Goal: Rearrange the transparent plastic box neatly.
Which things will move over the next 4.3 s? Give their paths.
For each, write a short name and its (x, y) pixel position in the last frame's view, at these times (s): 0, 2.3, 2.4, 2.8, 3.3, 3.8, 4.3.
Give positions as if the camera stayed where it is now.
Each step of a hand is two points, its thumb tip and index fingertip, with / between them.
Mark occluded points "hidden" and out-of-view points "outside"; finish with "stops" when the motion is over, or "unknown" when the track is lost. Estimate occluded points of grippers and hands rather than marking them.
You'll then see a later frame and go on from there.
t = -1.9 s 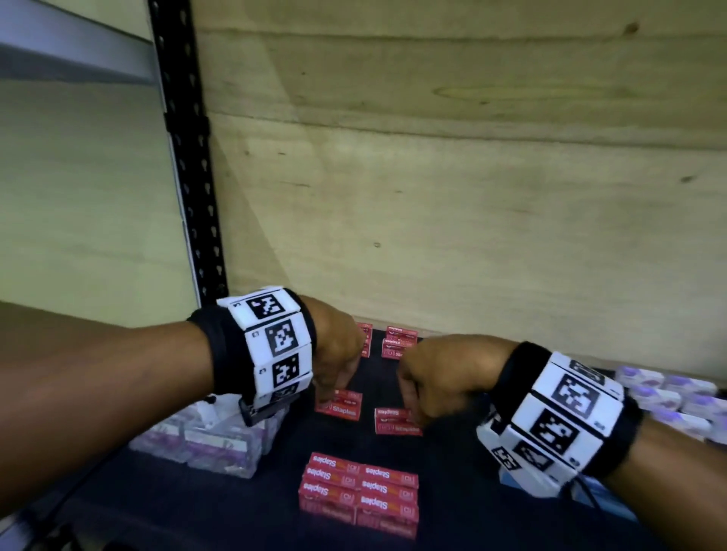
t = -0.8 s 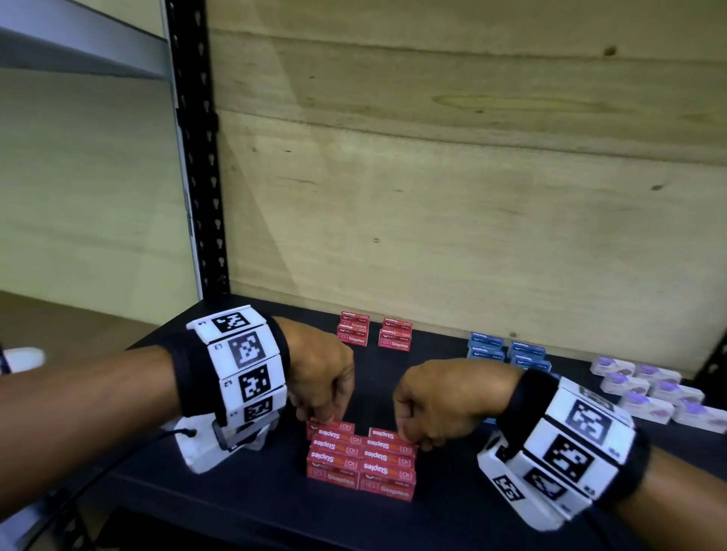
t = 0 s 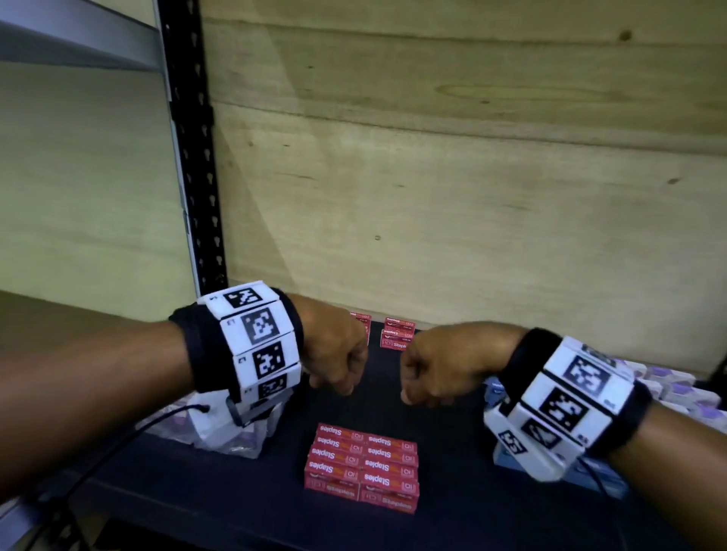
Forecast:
small red staple box: (394, 341) hidden (394, 414) (397, 435) (389, 434) stops

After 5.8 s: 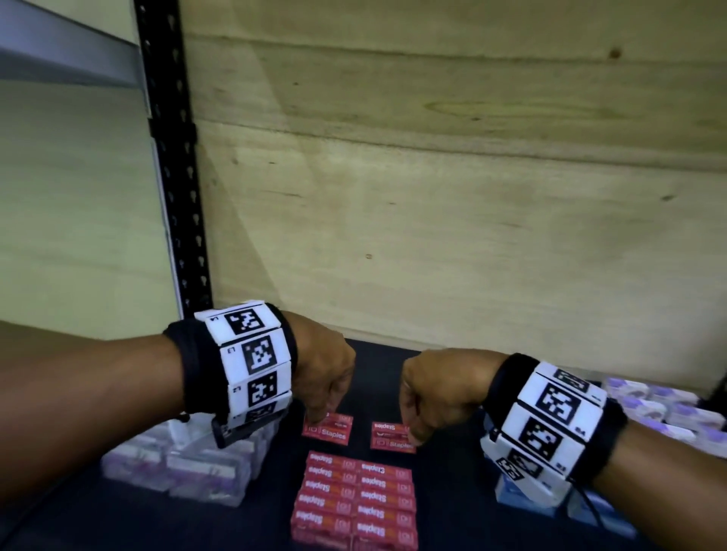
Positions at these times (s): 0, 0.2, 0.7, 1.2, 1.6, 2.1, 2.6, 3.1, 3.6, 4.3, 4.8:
block of red staple boxes: (354, 511) (354, 511) (354, 511) (354, 511) (354, 511) (354, 517) (356, 517) (359, 516) (356, 498) (364, 454) (364, 454)
small red staple box: (333, 474) (333, 474) (333, 474) (333, 474) (333, 474) (332, 475) (332, 476) (338, 476) (338, 462) (343, 428) (343, 428)
small red staple box: (385, 484) (385, 484) (385, 484) (385, 484) (385, 484) (386, 483) (387, 484) (386, 484) (383, 467) (379, 430) (379, 430)
small red staple box: (334, 460) (334, 460) (334, 460) (334, 460) (334, 460) (334, 462) (335, 463) (344, 465) (342, 452) (345, 418) (345, 418)
small red staple box: (385, 470) (385, 470) (385, 470) (385, 470) (385, 470) (386, 471) (386, 471) (382, 472) (380, 457) (381, 421) (381, 421)
small red staple box: (328, 427) (321, 447) (329, 454) (334, 451) (334, 451) (335, 452) (343, 454) (350, 454) (346, 442) (347, 410) (347, 410)
small red staple box: (393, 436) (390, 454) (388, 459) (384, 459) (384, 459) (385, 460) (382, 459) (379, 458) (378, 444) (382, 412) (382, 412)
left hand: (322, 417)/(331, 410) (315, 438)/(323, 432) (318, 439)/(329, 442) (326, 426)/(352, 426) (285, 475)/(322, 441) (313, 458)/(333, 439) (282, 550)/(360, 416) (293, 548)/(325, 470) (301, 527)/(332, 451) (324, 481)/(352, 382) (539, 517)/(517, 457)
right hand: (411, 436)/(412, 432) (411, 462)/(413, 456) (415, 463)/(406, 469) (420, 466)/(391, 452) (432, 548)/(391, 454) (417, 539)/(390, 479) outside/(385, 459) outside/(394, 472) outside/(391, 471) (420, 488)/(409, 406) (610, 520)/(596, 481)

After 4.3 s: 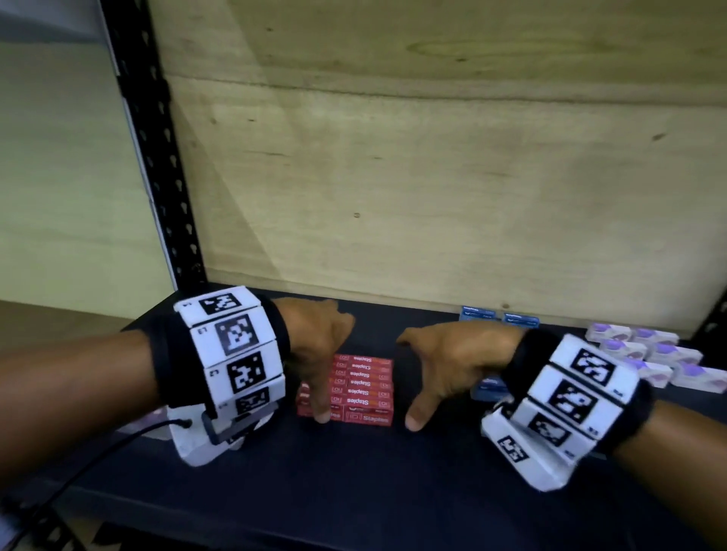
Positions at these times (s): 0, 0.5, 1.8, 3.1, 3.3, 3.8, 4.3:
small blue staple box: hidden (515, 428) (525, 509) stops
small blue staple box: hidden (576, 438) (601, 523) (595, 523) stops
small blue staple box: hidden (515, 402) (515, 402) (515, 402) (515, 402) (497, 391) (498, 440)
small blue staple box: hidden (553, 401) (553, 401) (553, 401) (553, 401) (552, 401) (584, 457)
left hand: (318, 424)/(343, 337) (519, 445)/(501, 396) (529, 530)/(536, 502) (529, 431)/(514, 402) (510, 391)/(505, 364) (492, 394)/(489, 371) (497, 444)/(495, 430)
right hand: (409, 426)/(400, 356) (585, 445)/(574, 413) outside/(617, 523) (670, 469)/(639, 441) (606, 408)/(588, 384) (573, 403)/(555, 385) (610, 459)/(605, 461)

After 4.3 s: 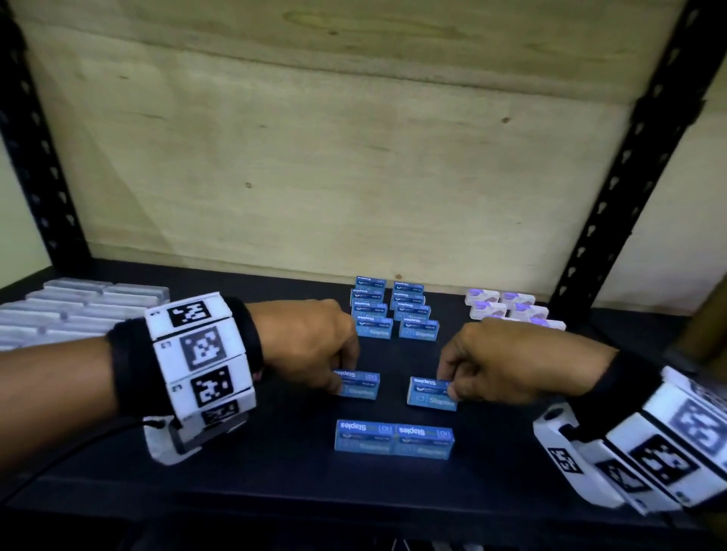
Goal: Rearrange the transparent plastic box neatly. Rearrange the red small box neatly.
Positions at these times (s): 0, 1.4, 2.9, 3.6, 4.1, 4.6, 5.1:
small blue staple box: (357, 384) (369, 419) stops
small blue staple box: (432, 393) (431, 422) (423, 422) stops
small blue staple box: (374, 327) (374, 327) (374, 327) (370, 329) (352, 383) (348, 407) (353, 405)
small blue staple box: (418, 329) (418, 329) (418, 329) (419, 334) (428, 394) (436, 410) (438, 411)
left hand: (350, 385)/(353, 375) (380, 456)/(385, 414) (371, 320)/(363, 304) (367, 323)/(369, 314) (348, 377)/(352, 369) (341, 408)/(346, 403) (362, 465)/(369, 407)
right hand: (444, 389)/(440, 391) (424, 459)/(416, 422) (446, 328)/(442, 314) (435, 338)/(431, 331) (443, 395)/(440, 391) (450, 425)/(447, 419) (434, 468)/(420, 414)

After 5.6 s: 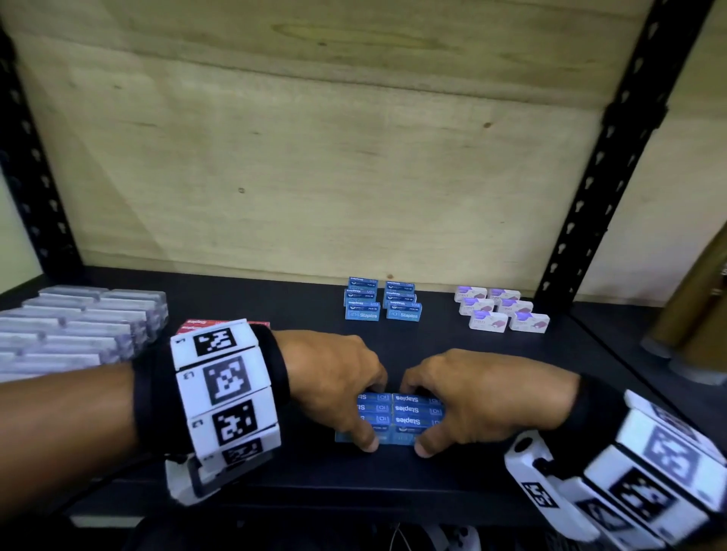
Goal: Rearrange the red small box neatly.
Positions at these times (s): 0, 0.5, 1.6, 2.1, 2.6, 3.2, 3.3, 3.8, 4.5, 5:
small blue staple box: (362, 311) (362, 311) (363, 308) (363, 309) (347, 330) (338, 387) (337, 389) (343, 390) (371, 387) (367, 387)
small blue staple box: (403, 311) (403, 311) (403, 309) (402, 311) (410, 342) (427, 389) (428, 390) (425, 392) (415, 390) (416, 390)
left hand: (385, 447)/(379, 402) (388, 447)/(382, 400) (356, 308)/(351, 295) (356, 306)/(357, 297) (343, 322)/(342, 318) (334, 381)/(332, 376) (333, 383)/(329, 379) (349, 378)/(346, 384) (371, 381)/(372, 386) (366, 341)/(364, 343)
right hand: (411, 454)/(402, 408) (411, 457)/(396, 404) (414, 311)/(408, 299) (413, 313)/(413, 305) (423, 345)/(420, 337) (441, 397)/(435, 392) (444, 400)/(437, 395) (433, 386)/(432, 393) (421, 385)/(420, 393) (411, 343)/(414, 346)

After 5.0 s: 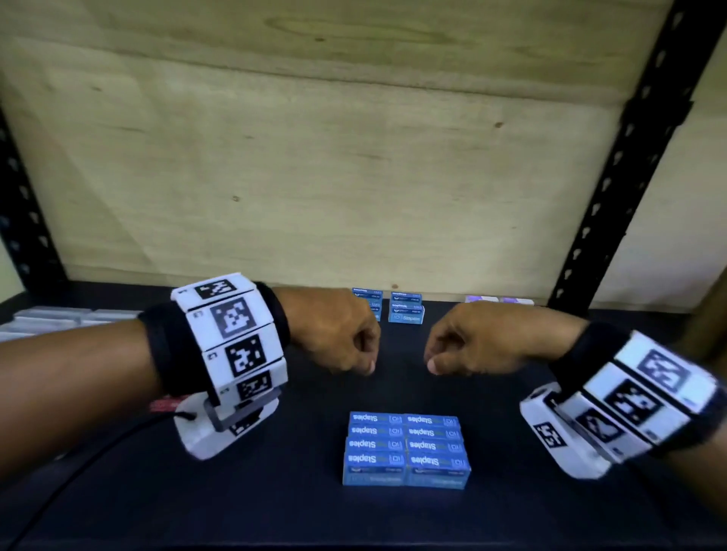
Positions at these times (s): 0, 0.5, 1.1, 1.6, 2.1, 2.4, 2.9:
small blue staple box: (373, 310) (373, 310) (364, 310) (368, 327) (339, 392) (343, 411) (353, 412)
small blue staple box: (406, 314) (406, 314) (404, 314) (417, 338) (435, 405) (446, 413) (436, 410)
left hand: (374, 364)/(371, 366) (360, 302)/(358, 290) (360, 302)/(366, 296) (367, 318)/(372, 312) (330, 381)/(341, 380) (331, 403)/(347, 406) (355, 401)/(361, 405)
right hand: (423, 365)/(426, 367) (427, 309)/(419, 299) (420, 311)/(420, 307) (431, 336)/(428, 332) (450, 408)/(444, 400) (461, 416)/(454, 411) (446, 402)/(450, 415)

